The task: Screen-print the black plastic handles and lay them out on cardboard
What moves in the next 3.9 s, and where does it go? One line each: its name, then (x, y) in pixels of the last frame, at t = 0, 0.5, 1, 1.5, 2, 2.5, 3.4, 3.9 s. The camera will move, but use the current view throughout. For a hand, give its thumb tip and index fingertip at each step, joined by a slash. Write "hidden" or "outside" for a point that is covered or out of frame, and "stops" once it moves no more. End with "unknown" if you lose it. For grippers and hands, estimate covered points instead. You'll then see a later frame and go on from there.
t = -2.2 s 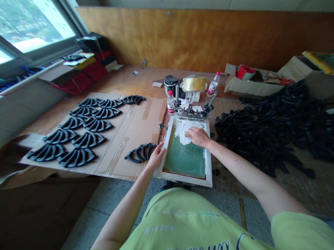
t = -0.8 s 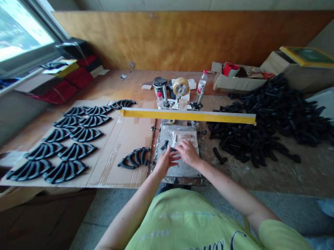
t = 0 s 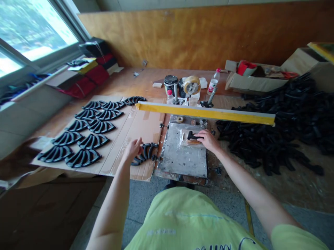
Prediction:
screen-printing frame with green mesh: (198, 112) (190, 142) (187, 150) (186, 150) (192, 135) (197, 114) stops
small wooden squeegee: (193, 102) (193, 102) (188, 130) (188, 140) (191, 104) stops
black plastic handle: (130, 160) (129, 161) (128, 161) (128, 161) (128, 161) (128, 161) (116, 156) (112, 152)
black plastic handle: (194, 136) hidden hidden hidden hidden (177, 143) (110, 160) (107, 156)
bunch of black plastic handles: (145, 152) (145, 152) (145, 152) (145, 152) (145, 152) (145, 152) (126, 150) (127, 148)
left hand: (142, 138)/(144, 143) (156, 127)/(164, 129) (167, 147)/(165, 143) (166, 147)/(165, 143) (153, 122)/(162, 123) (174, 146)/(179, 151) (121, 160)/(125, 165) (138, 153)/(133, 150)
right hand: (199, 138)/(195, 135) (213, 126)/(210, 126) (191, 132)/(189, 133) (190, 140)/(188, 142) (212, 109)/(211, 107) (184, 146)/(182, 144) (135, 153)/(139, 150) (137, 150)/(138, 148)

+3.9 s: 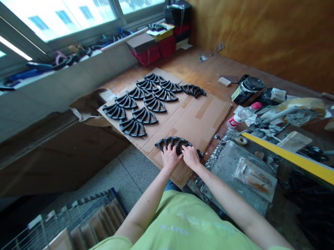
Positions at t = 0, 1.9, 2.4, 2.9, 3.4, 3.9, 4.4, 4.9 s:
screen-printing frame with green mesh: (290, 154) (290, 154) (290, 154) (290, 154) (290, 154) (290, 154) (267, 163) (231, 179)
bunch of black plastic handles: (175, 144) (187, 99) stops
black plastic handle: hidden hidden hidden outside (303, 203) (261, 181) (255, 179) hidden
right hand: (183, 150)/(182, 147) outside outside outside (328, 213)/(325, 200) (261, 184)/(267, 175) (247, 183)/(250, 173) (304, 175)/(313, 163)

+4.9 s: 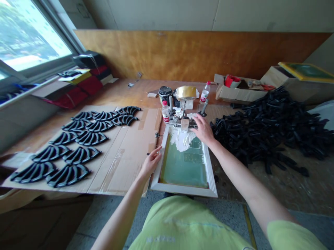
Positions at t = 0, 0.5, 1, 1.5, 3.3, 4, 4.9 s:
screen-printing frame with green mesh: (185, 160) (183, 158) (184, 158) (189, 150) (187, 155) (184, 158) (195, 122)
small wooden squeegee: (185, 125) (187, 135) (185, 146) (188, 121) (188, 121) (187, 147) (186, 115)
left hand: (162, 153)/(161, 148) (162, 156)/(162, 152) (163, 156)/(162, 152) (155, 137)/(160, 137) (155, 145)/(161, 145) (163, 157)/(162, 153) (152, 123)/(160, 122)
right hand: (194, 129)/(193, 120) (188, 136)/(187, 136) (187, 147)/(185, 148) (198, 118)/(200, 110) (209, 139)/(205, 137) (187, 148)/(186, 149) (203, 137)/(202, 135)

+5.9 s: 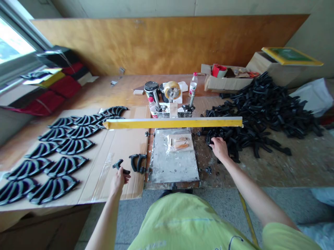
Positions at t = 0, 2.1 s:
black plastic handle: (121, 167) (160, 173)
black plastic handle: (211, 141) (177, 141)
left hand: (124, 167)/(129, 173) (159, 179)/(158, 171)
right hand: (209, 143)/(207, 142) (190, 148)/(190, 144)

